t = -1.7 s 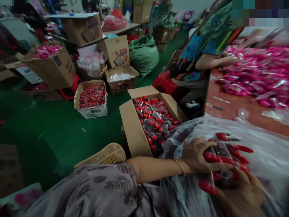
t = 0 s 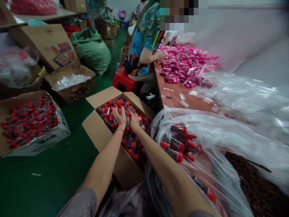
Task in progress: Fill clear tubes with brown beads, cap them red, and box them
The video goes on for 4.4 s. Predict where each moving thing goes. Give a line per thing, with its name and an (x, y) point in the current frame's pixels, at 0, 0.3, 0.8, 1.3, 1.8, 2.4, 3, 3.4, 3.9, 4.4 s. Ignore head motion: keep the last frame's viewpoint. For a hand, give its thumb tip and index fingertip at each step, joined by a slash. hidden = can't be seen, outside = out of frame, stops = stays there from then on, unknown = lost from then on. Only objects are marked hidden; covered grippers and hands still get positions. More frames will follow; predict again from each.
bunch of red-capped bead tubes: (177, 145) (177, 145) (177, 145) (177, 145) (185, 146) (185, 149) (184, 147) (178, 147) (163, 137) (131, 125)
left hand: (122, 108)/(119, 107) (127, 114)/(125, 110) (156, 137)/(151, 118) (178, 135)/(179, 125) (186, 140)/(184, 133) (192, 158)/(187, 154) (175, 150)/(172, 135) (146, 132)/(140, 117) (164, 151)/(159, 131) (129, 124)/(131, 120)
right hand: (130, 118)/(130, 113) (131, 115)/(132, 110) (188, 139)/(195, 127) (187, 141)/(188, 134) (198, 138)/(194, 128) (174, 160)/(184, 143) (166, 160)/(176, 139) (196, 156)/(194, 134) (162, 142)/(164, 127) (135, 128)/(136, 120)

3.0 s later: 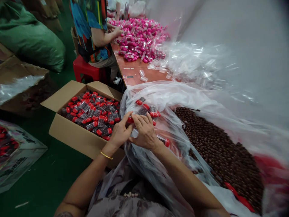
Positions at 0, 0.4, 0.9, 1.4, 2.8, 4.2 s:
bunch of red-capped bead tubes: (139, 118) (141, 119) (128, 116) (101, 116) hidden hidden
red-capped bead tube: (140, 101) (140, 101) (140, 101) (140, 101) (152, 111) (128, 113)
left hand: (133, 123)/(130, 112) (113, 117)/(104, 105) (132, 127)/(124, 112) (100, 115)/(101, 111) (145, 136)/(144, 124) (96, 115)/(96, 115)
right hand: (128, 133)/(132, 114) (154, 120)/(150, 103) (128, 121)/(126, 107) (104, 117)/(104, 109) (157, 113)/(157, 102) (126, 114)/(129, 107)

